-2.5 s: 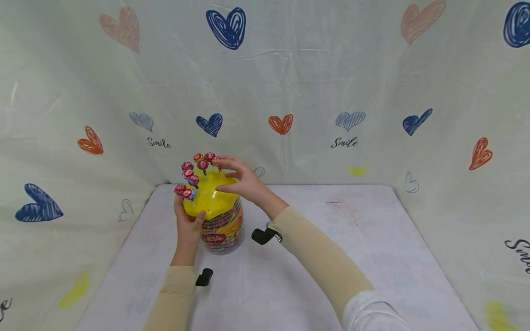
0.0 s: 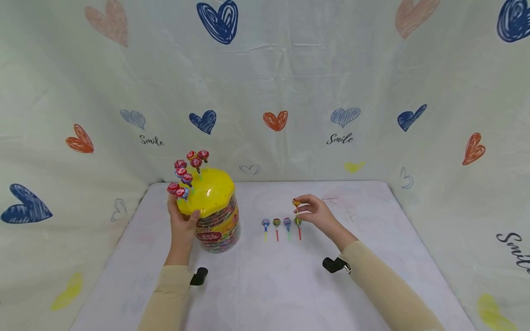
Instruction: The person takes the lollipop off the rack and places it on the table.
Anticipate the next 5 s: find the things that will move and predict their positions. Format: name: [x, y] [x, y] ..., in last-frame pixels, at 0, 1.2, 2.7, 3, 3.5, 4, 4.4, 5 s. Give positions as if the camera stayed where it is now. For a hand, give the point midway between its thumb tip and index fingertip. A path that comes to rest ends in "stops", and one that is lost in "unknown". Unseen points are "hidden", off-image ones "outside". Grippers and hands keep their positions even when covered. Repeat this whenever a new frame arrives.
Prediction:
orange lollipop: [296, 204] [313, 220] [309, 221] stops
right hand: [293, 209] [310, 224] [306, 225] [306, 224] [305, 225] [305, 224] [308, 214] [276, 206]

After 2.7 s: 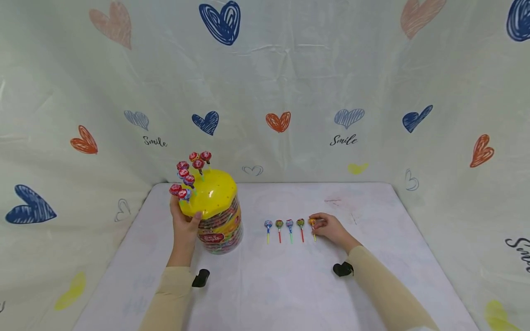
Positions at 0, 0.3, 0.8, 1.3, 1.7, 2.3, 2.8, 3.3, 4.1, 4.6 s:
right hand: [309, 226] [308, 226] [308, 227] [308, 225] [311, 216] [278, 207] [252, 199] [225, 188] [199, 174] [194, 175]

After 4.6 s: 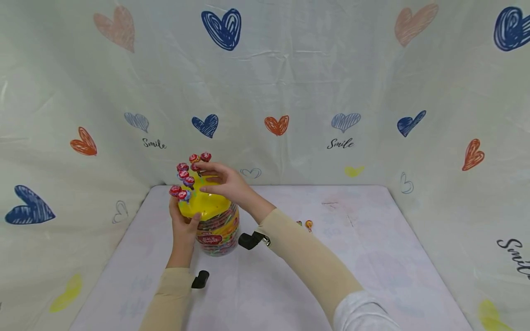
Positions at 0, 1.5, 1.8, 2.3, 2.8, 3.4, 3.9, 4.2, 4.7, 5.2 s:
red lollipop: [197, 167] [241, 166] [259, 173] [281, 183] [301, 199] [317, 212] [322, 218] [322, 220] stops
right hand: [194, 176] [239, 174] [257, 180] [280, 190] [299, 205] [315, 217] [321, 221] [321, 223] stops

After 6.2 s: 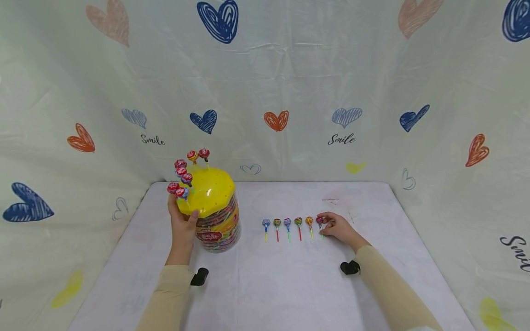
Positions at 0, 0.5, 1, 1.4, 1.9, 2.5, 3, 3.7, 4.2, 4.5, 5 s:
right hand: [317, 225] [317, 225] [321, 220] [308, 212] [281, 207] [246, 202] [220, 192] [196, 185] [185, 189] [185, 191] [186, 187]

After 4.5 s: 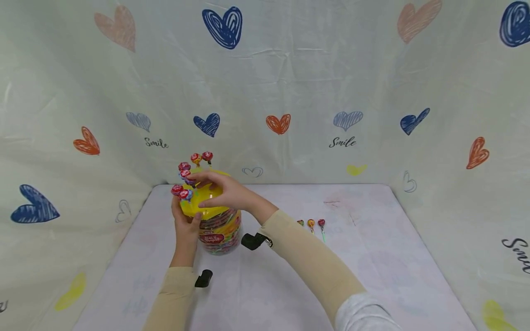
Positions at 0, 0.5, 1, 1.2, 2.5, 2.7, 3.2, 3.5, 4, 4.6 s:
purple lollipop: [190, 182] [190, 180] [190, 182] [191, 178] [262, 208] [266, 215] [270, 234] [271, 240] [270, 246] [269, 247]
right hand: [188, 193] [190, 188] [187, 194] [189, 189] [259, 215] [262, 221] [266, 240] [267, 247] [266, 253] [265, 253]

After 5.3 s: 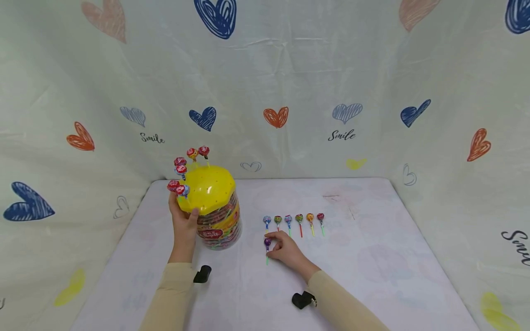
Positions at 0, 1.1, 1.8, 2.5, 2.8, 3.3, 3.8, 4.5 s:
dark brown and red lollipop: [204, 152] [204, 152] [204, 152] [204, 153] [204, 154] [213, 145] [244, 162] [266, 188]
right hand: [263, 248] [243, 204] [214, 168] [196, 164] [196, 164] [207, 155] [239, 170] [261, 196]

